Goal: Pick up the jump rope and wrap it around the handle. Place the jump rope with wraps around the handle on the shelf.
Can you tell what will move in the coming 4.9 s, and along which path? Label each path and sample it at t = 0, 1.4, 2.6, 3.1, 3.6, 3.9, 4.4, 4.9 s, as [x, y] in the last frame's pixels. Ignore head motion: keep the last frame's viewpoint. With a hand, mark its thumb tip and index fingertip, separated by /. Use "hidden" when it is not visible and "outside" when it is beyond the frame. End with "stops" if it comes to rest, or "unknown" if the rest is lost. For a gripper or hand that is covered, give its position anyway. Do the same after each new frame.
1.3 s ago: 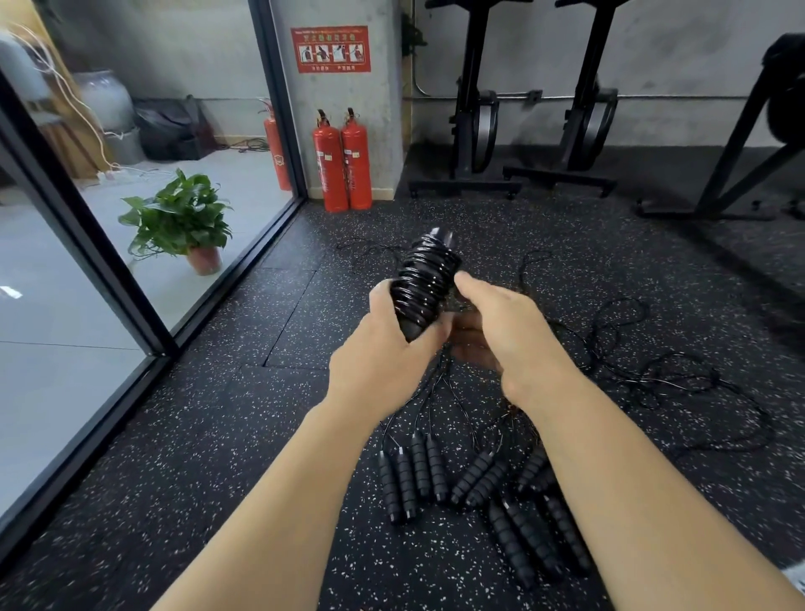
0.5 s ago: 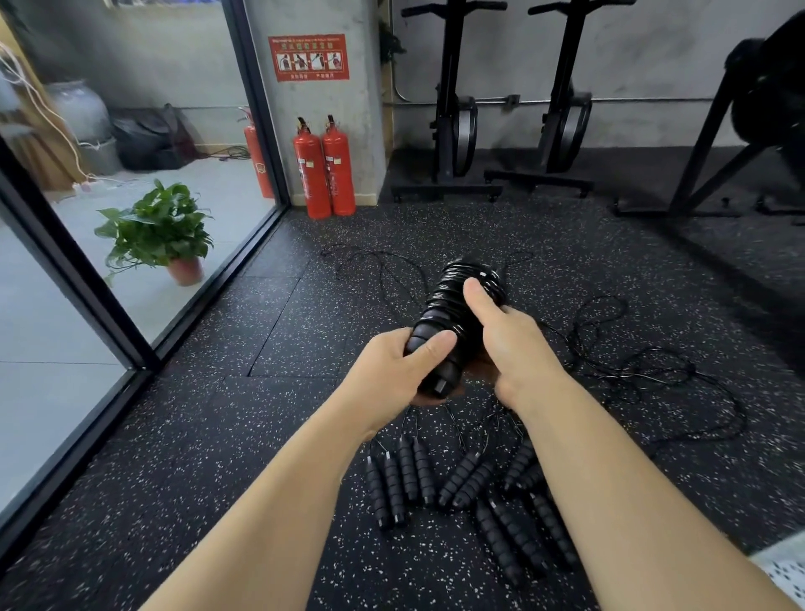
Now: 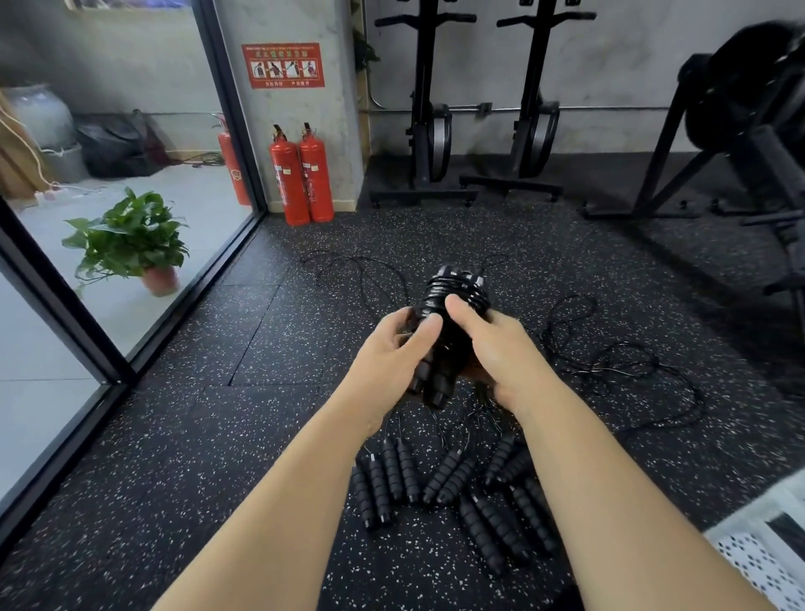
left hand: [444, 315]/[431, 320] outside outside unknown
right hand: [444, 299]/[442, 314] outside outside outside [684, 279]/[665, 282] [482, 339]/[473, 358] [412, 384]/[407, 398] [407, 417]/[405, 430]

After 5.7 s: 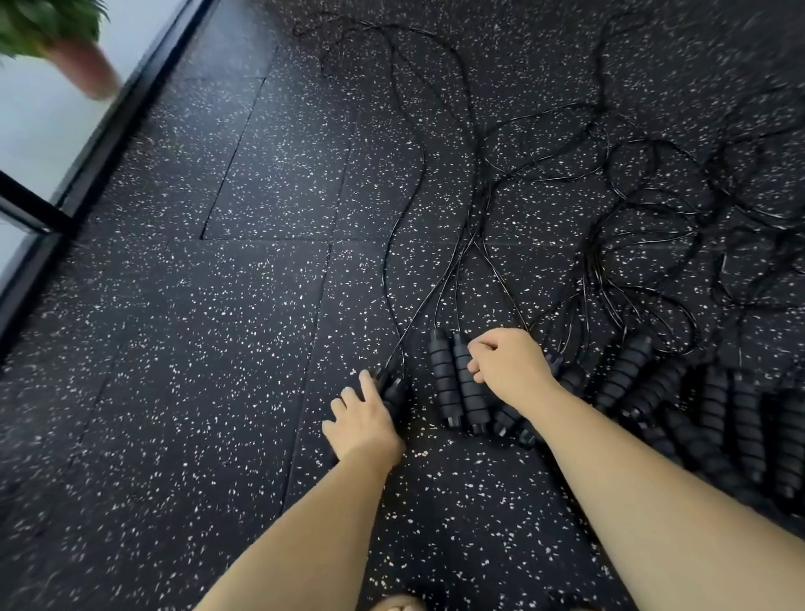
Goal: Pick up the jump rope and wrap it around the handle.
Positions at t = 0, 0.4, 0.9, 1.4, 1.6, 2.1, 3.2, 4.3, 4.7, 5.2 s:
black jump rope with foam handles: [389, 403] [388, 402] [283, 327] hidden hidden hidden hidden hidden hidden hidden
left hand: [391, 439]/[357, 366] [396, 421]/[367, 378] [300, 352]/[260, 321] outside unknown
right hand: [481, 350]/[478, 356] [480, 351]/[477, 358] [456, 306]/[455, 322] [469, 410]/[434, 464] unknown

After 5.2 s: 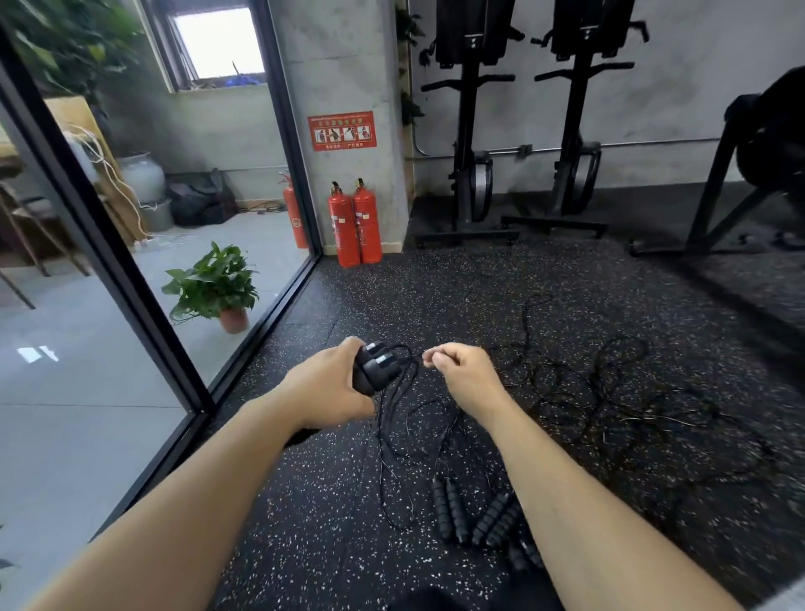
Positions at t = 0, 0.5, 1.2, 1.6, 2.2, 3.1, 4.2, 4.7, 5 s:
black jump rope with foam handles: [360, 380] [382, 409] [420, 407] [378, 363] [350, 352] [405, 351] [387, 367] [403, 354] [465, 400]
left hand: [369, 406]/[364, 365] [406, 441]/[407, 385] [449, 446]/[436, 401] [402, 395]/[381, 361] [334, 360]/[332, 333] [411, 376]/[390, 351] [425, 386]/[391, 360] [407, 375]/[380, 358] [453, 408]/[435, 379]
right hand: [439, 355]/[422, 360] [481, 354]/[451, 388] [437, 359]/[443, 375] [440, 359]/[456, 406] [417, 294]/[471, 328] [431, 346]/[422, 365] [439, 352]/[460, 406] [411, 325]/[471, 366] [432, 293]/[499, 329]

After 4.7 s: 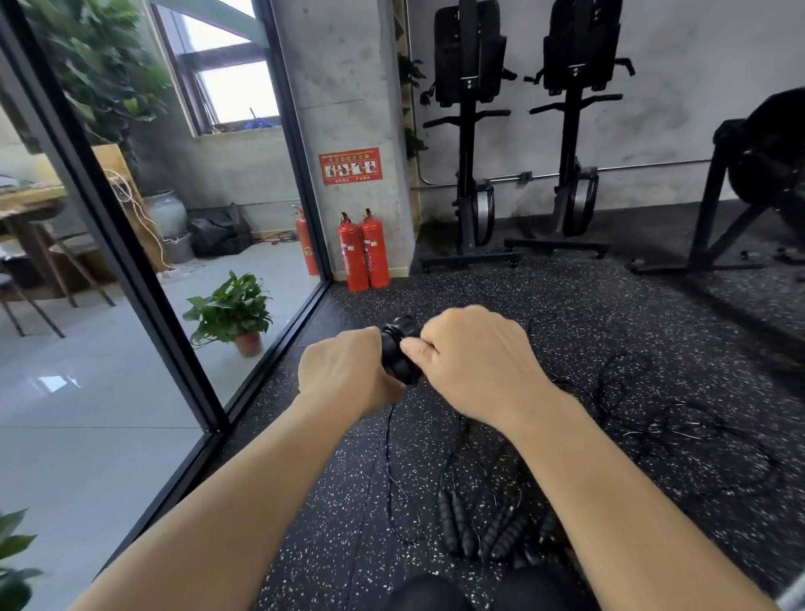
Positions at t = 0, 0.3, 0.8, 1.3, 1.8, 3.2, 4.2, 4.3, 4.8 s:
black jump rope with foam handles: [395, 354] [447, 391] [458, 397] [440, 352] [450, 362] [466, 433] [446, 377] [442, 377] [415, 382]
left hand: [402, 376]/[379, 361] [438, 399]/[424, 375] [447, 421]/[433, 387] [466, 382]/[436, 361] [471, 390]/[444, 381] [451, 436]/[455, 411] [450, 406]/[437, 388] [448, 405]/[433, 391] [416, 396]/[406, 398]
right hand: [398, 327]/[444, 357] [418, 303]/[471, 330] [429, 324]/[484, 348] [465, 365]/[465, 381] [459, 359]/[476, 404] [448, 367]/[488, 393] [465, 385]/[462, 408] [460, 383]/[456, 408] [450, 373]/[466, 409]

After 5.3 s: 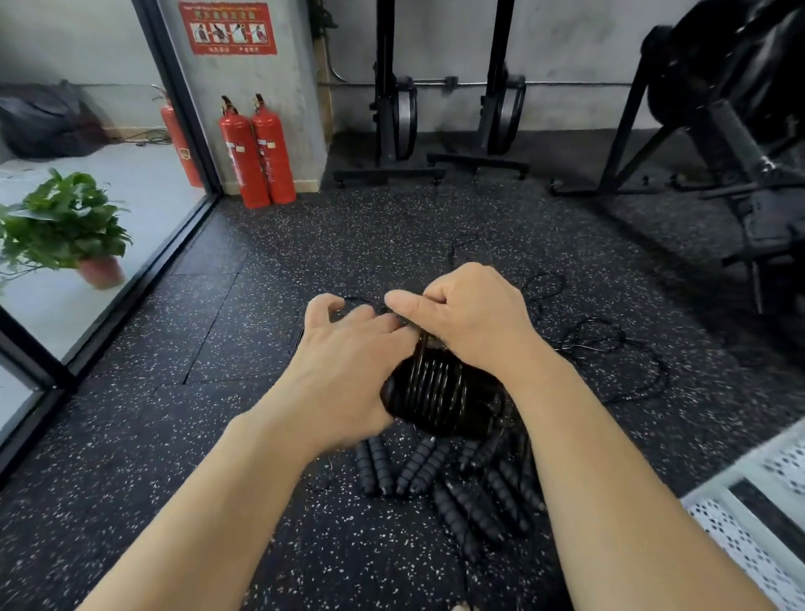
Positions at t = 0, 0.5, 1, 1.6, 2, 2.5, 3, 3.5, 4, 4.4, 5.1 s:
black jump rope with foam handles: [430, 388] [457, 379] [407, 304] [376, 287] [334, 282] [353, 309] [439, 400] [454, 370] [396, 301] [312, 301] [422, 377]
left hand: [410, 377]/[414, 359] [440, 408]/[438, 370] [398, 352]/[396, 291] [391, 342]/[352, 325] [353, 332]/[333, 334] [344, 343]/[318, 339] [402, 385]/[397, 373] [421, 403]/[441, 377] [385, 349]/[352, 348] [330, 350]/[309, 351] [385, 365]/[386, 340]
right hand: [385, 284]/[456, 325] [396, 301]/[441, 331] [419, 338]/[417, 350] [372, 279]/[371, 322] [397, 295]/[430, 342] [372, 292]/[424, 331] [379, 292]/[439, 335] [415, 321]/[440, 365] [397, 332]/[387, 335] [364, 338]/[386, 375] [378, 294]/[436, 332]

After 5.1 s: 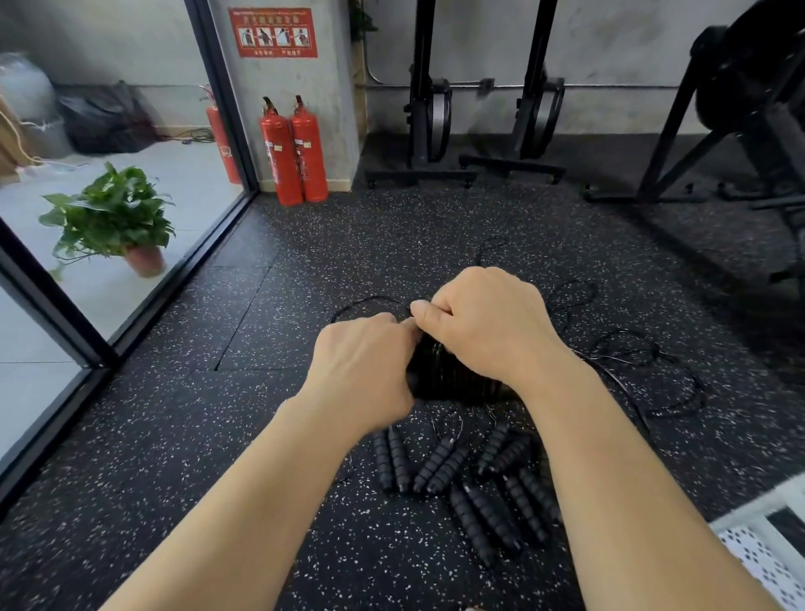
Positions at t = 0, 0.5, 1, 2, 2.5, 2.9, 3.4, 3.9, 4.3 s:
black jump rope with foam handles: [449, 374] [492, 416] [477, 335] [362, 302] [440, 382] [473, 404] [436, 297] [366, 280] [368, 282]
left hand: [412, 361]/[415, 337] [440, 405]/[443, 387] [440, 387]/[441, 364] [344, 340]/[323, 333] [408, 357]/[416, 337] [431, 417]/[429, 396] [405, 395]/[432, 330] [379, 336]/[395, 328] [365, 327]/[371, 318]
right hand: [411, 291]/[466, 331] [433, 318]/[472, 366] [435, 346]/[447, 347] [382, 376]/[393, 390] [390, 330]/[419, 349] [429, 349]/[447, 366] [426, 331]/[436, 354] [406, 327]/[425, 352] [419, 313]/[397, 349]

